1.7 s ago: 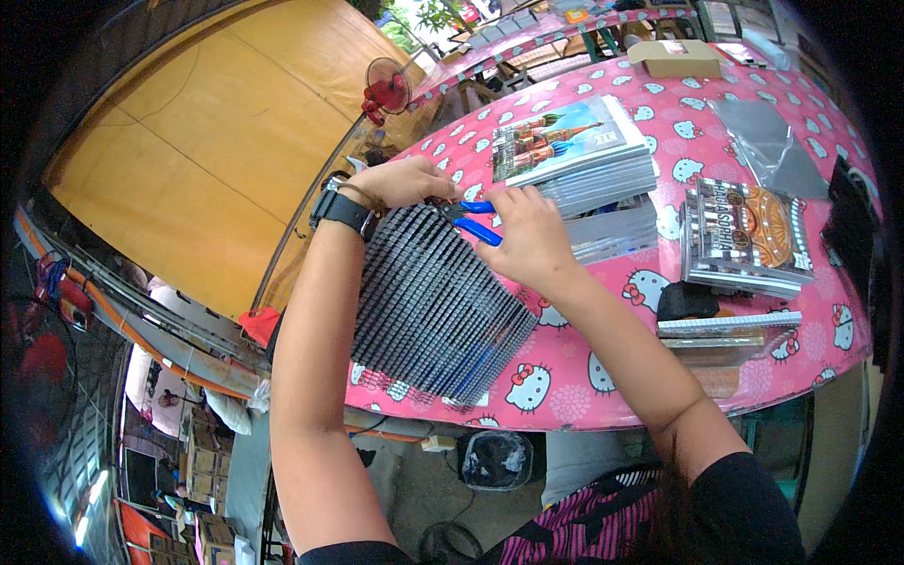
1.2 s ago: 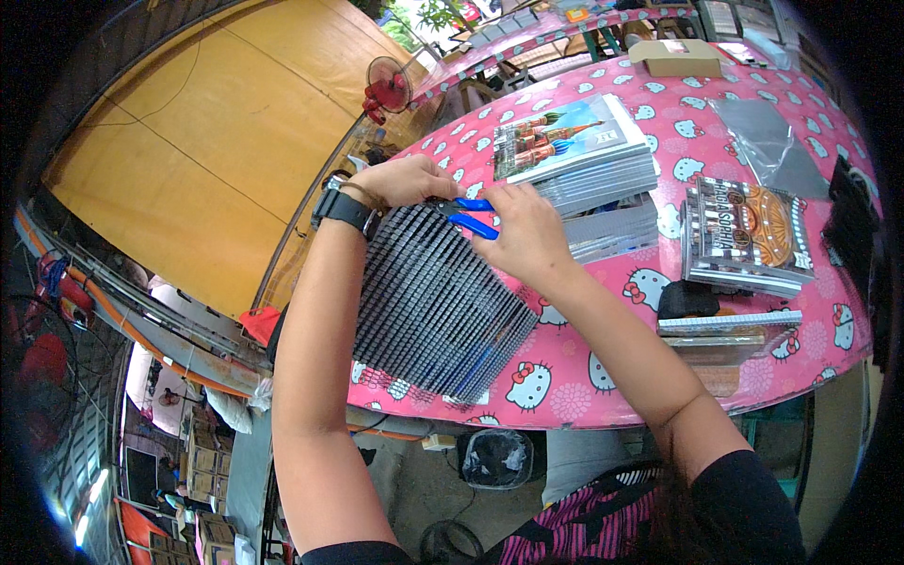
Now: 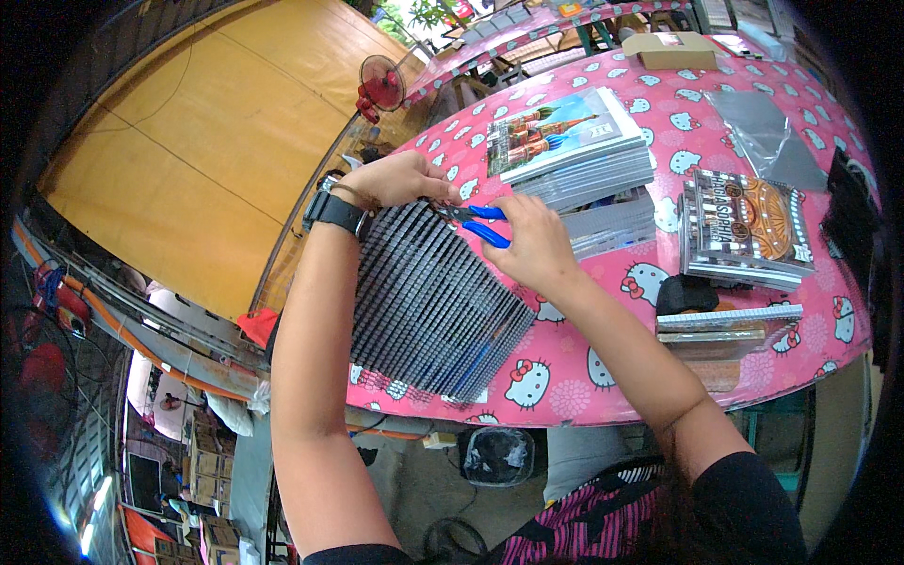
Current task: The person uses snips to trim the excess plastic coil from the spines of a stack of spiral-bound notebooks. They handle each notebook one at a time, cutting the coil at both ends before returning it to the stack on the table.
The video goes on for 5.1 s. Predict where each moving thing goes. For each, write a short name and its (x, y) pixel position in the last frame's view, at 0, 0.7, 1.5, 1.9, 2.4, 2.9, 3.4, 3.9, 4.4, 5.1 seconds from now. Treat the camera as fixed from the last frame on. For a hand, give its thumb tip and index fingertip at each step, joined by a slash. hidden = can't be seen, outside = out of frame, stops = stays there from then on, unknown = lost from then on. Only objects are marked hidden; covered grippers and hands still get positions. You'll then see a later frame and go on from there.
blue-handled snips: (473, 220) (552, 317) (569, 326) (569, 326) (569, 326) (569, 326) (576, 322) (547, 316) (514, 267) (471, 225)
left hand: (457, 193)/(447, 200) (393, 108)/(399, 122) (371, 438)/(385, 448) (393, 437)/(405, 447) (472, 431)/(481, 423) (439, 468)/(434, 473) (335, 416)/(323, 411) (429, 185)/(426, 166) (441, 180)/(442, 194) (455, 207)/(457, 197)
right hand: (483, 240)/(499, 212) (563, 336)/(571, 306) (418, 185)/(424, 188) (439, 174)/(430, 156) (483, 442)/(473, 433) (573, 349)/(565, 304) (593, 342)/(592, 311) (564, 319)/(538, 324) (509, 288)/(519, 262) (481, 242)/(491, 210)

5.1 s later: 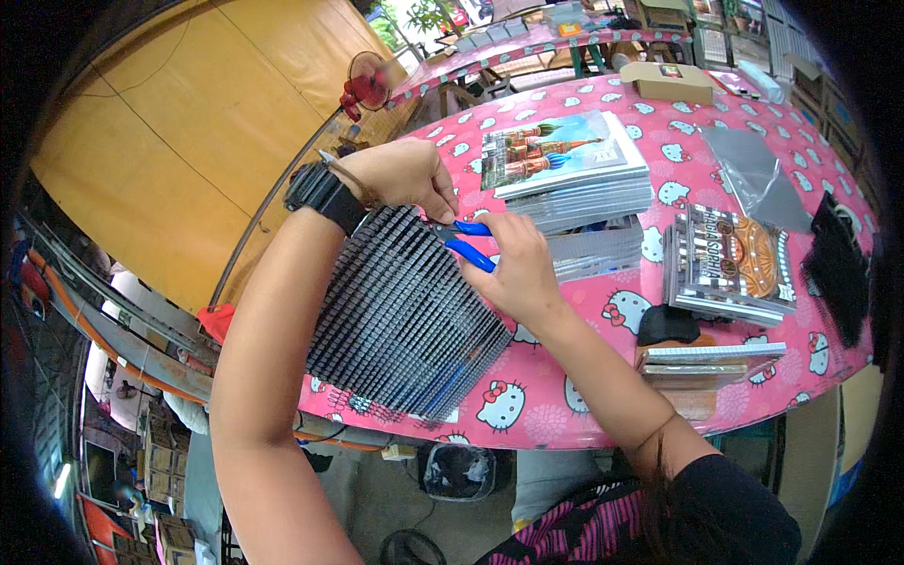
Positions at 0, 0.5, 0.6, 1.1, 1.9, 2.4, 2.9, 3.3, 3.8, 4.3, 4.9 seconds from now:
blue-handled snips: (460, 239) (467, 240) (467, 241) (470, 249) (480, 252) (475, 259) (551, 325) (555, 357) (558, 339) (510, 264) (554, 354)
left hand: (447, 219)/(449, 208) (442, 223)/(445, 213) (443, 222)/(444, 213) (445, 226)/(442, 219) (448, 230)/(446, 219) (446, 233)/(451, 220) (452, 252)/(448, 233) (402, 470)/(400, 468) (359, 452)/(348, 445) (312, 313)/(284, 295) (308, 368)/(302, 358)
right hand: (470, 258)/(484, 225) (471, 259)/(484, 232) (474, 258)/(486, 226) (474, 270)/(487, 248) (485, 272)/(495, 247) (478, 277)/(493, 254) (537, 342)/(546, 320) (550, 374)/(547, 363) (554, 345)/(547, 322) (513, 287)/(517, 239) (560, 365)/(562, 332)

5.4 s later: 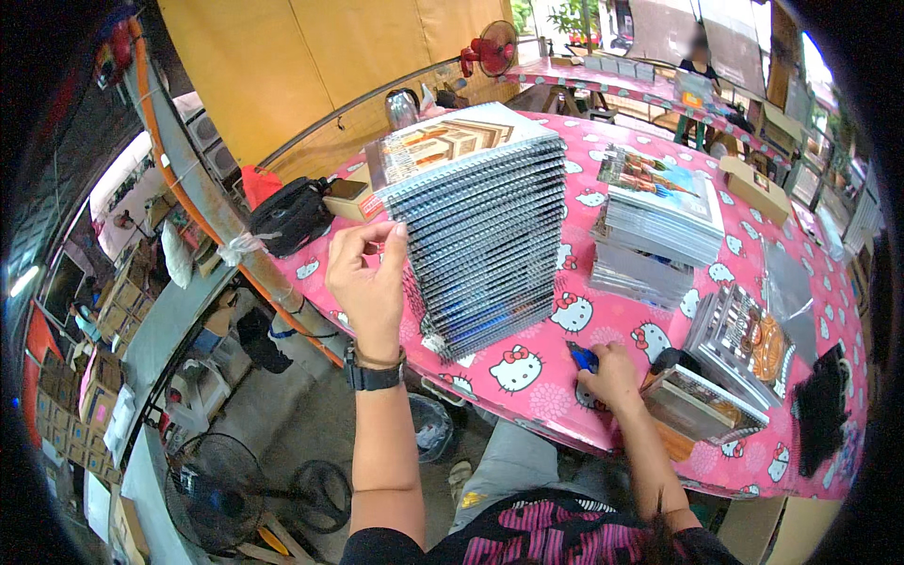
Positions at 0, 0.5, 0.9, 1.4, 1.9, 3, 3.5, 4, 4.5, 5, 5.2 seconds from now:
blue-handled snips: (582, 357) (567, 362) (577, 357) (538, 361) (546, 354) (570, 373) stops
bunch of spiral notebooks with tan building cover: (456, 147) (456, 147) (456, 147) (456, 147) (456, 147) (456, 147) (466, 154) stops
left hand: (402, 230)/(393, 231) (400, 228)/(391, 233) (405, 238)/(397, 237) (410, 234)/(402, 237) (403, 242)/(395, 239) (390, 237)/(380, 229) (414, 240)/(405, 235) (433, 236)/(425, 230) (424, 242)/(418, 238) (422, 243)/(424, 235) (421, 237)/(424, 230)
right hand: (583, 376)/(596, 355) (570, 381)/(580, 357) (574, 374)/(580, 346) (541, 372)/(534, 341) (553, 361)/(542, 340) (569, 222)/(571, 202) (560, 160)/(554, 143) (578, 164)/(571, 150) (572, 159)/(570, 151) (571, 156)/(569, 150) (574, 166)/(572, 159)

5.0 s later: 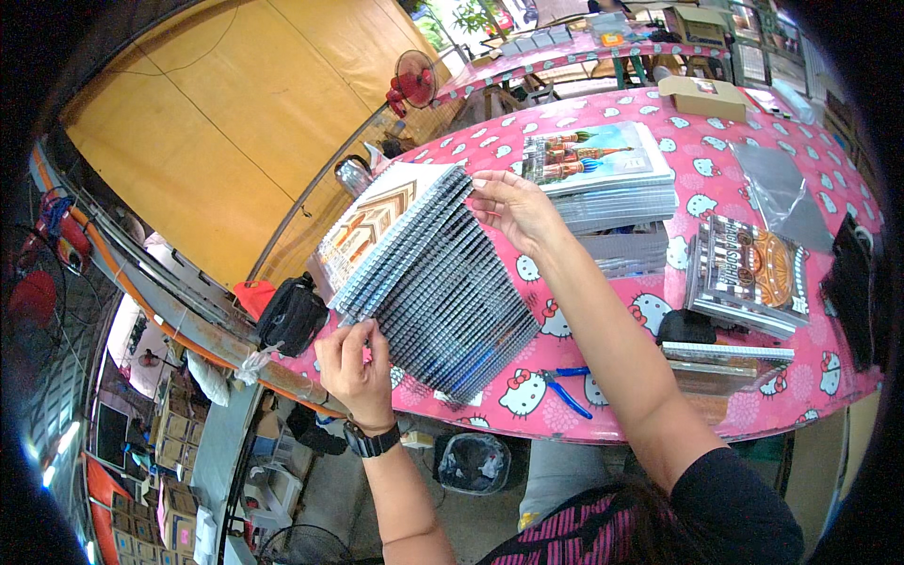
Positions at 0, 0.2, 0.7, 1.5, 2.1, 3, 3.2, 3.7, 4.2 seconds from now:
blue-handled snips: (565, 386) (565, 386) (559, 385) (543, 361) (387, 346) (403, 352) (404, 352) (540, 367) (560, 317)
bunch of spiral notebooks with tan building cover: (388, 230) (385, 229) (381, 233) (374, 240) (368, 241) (377, 237) (376, 237) (381, 226) (369, 227)
left hand: (372, 329)/(367, 325) (369, 325)/(364, 321) (379, 325)/(375, 319) (383, 319)/(353, 310) (371, 318)/(347, 296) (370, 315)/(348, 302) (367, 317)/(343, 297) (394, 301)/(391, 282) (356, 311)/(363, 292)
right hand: (478, 182)/(475, 176) (485, 190)/(482, 183) (576, 401)/(586, 361) (569, 358)/(554, 349) (444, 352)/(428, 308) (454, 330)/(419, 339) (450, 347)/(422, 338) (562, 383)/(542, 340) (559, 344)/(554, 298)

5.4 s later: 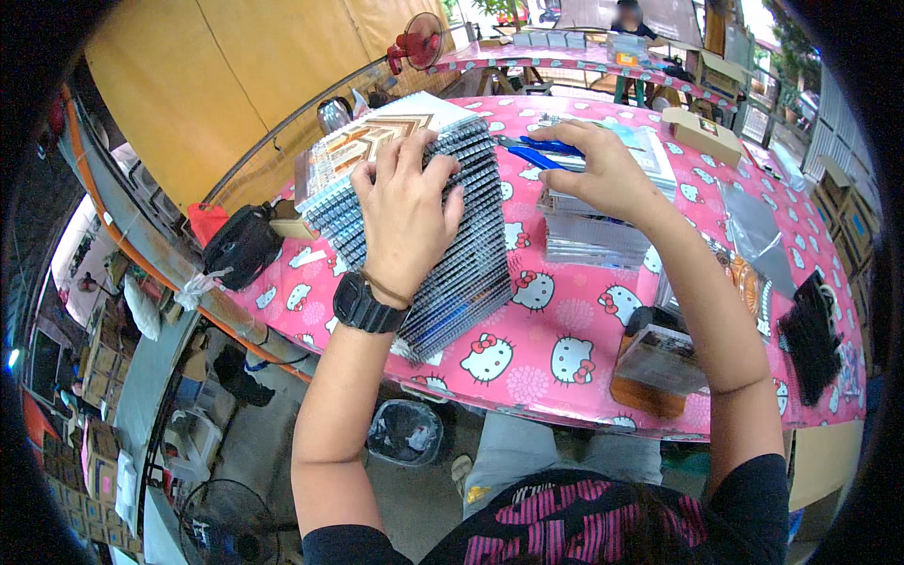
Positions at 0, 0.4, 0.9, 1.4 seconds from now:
blue-handled snips: (535, 150) (544, 175) (535, 156) (533, 168)
right hand: (554, 174)/(540, 136) (552, 203)/(546, 159) (551, 182)/(543, 138) (545, 198)/(542, 152)

